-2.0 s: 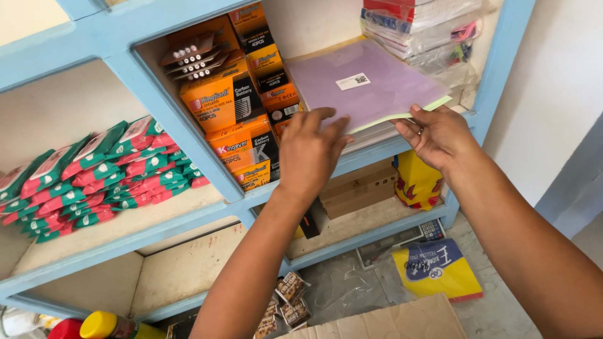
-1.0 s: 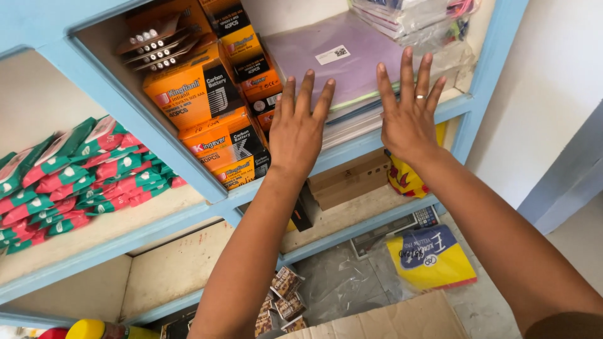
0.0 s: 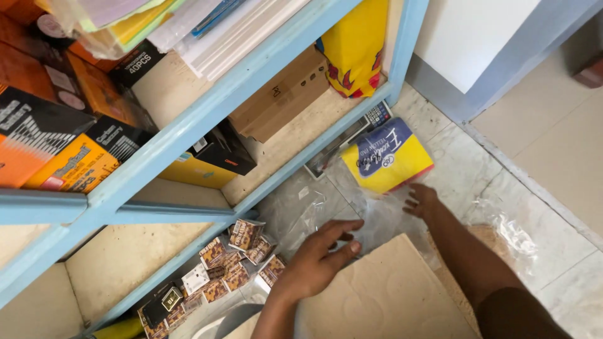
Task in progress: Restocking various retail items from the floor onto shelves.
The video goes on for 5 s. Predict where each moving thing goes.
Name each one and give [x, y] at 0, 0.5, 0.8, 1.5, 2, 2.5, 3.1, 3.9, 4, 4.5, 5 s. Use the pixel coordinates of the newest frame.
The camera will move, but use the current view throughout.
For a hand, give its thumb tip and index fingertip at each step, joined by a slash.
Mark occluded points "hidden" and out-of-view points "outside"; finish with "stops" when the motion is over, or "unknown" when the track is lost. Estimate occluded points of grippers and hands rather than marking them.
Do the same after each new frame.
yellow and blue writing pads in clear plastic bag: [387, 156] [389, 154] [393, 152] [380, 162] [379, 173] [384, 180] [365, 200] [361, 193] [356, 196] [331, 201] [338, 212]
left hand: [357, 244]/[360, 223] [353, 250]/[357, 229] [350, 246]/[355, 232] [347, 191]/[339, 174] [351, 231]/[377, 233] [365, 233]/[352, 239] [327, 236]/[325, 215] [349, 246]/[335, 227] [354, 241]/[334, 219] [327, 201]/[337, 205] [332, 222]/[324, 223]
right hand: [409, 179]/[410, 181] [389, 170]/[393, 169] [398, 165]/[402, 158] [405, 167]/[399, 172] [410, 211]/[419, 198] [378, 225]/[384, 215] [371, 254]/[350, 226] [364, 219]/[349, 201] [358, 219]/[348, 198] [340, 206]/[331, 206] [356, 221]/[358, 214]

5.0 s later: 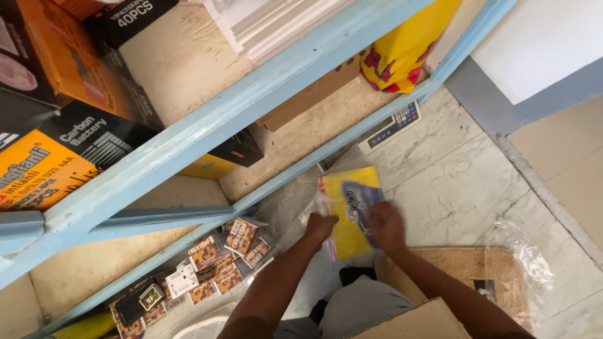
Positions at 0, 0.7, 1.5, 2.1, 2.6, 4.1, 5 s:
yellow and blue writing pads in clear plastic bag: [352, 213] [404, 169] [474, 179] outside hidden outside outside
left hand: [339, 218]/[328, 217] [316, 136]/[370, 140] [345, 136]/[401, 110] unknown
right hand: [366, 221]/[369, 213] [448, 186]/[419, 171] [547, 165]/[497, 138] outside unknown

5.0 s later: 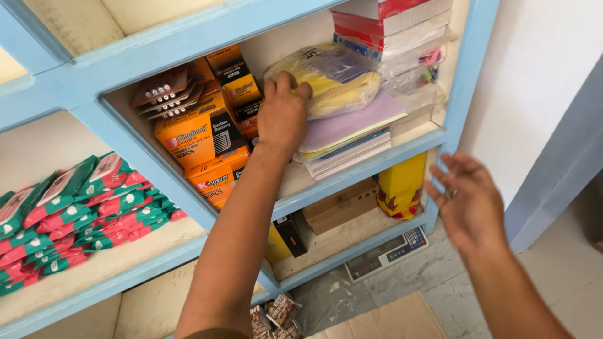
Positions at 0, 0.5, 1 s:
left hand: [297, 106]/[305, 92] [360, 117]/[367, 109] [388, 110]/[350, 86]
right hand: [449, 174]/[452, 155] [445, 289]/[445, 276] [494, 331]/[491, 319]

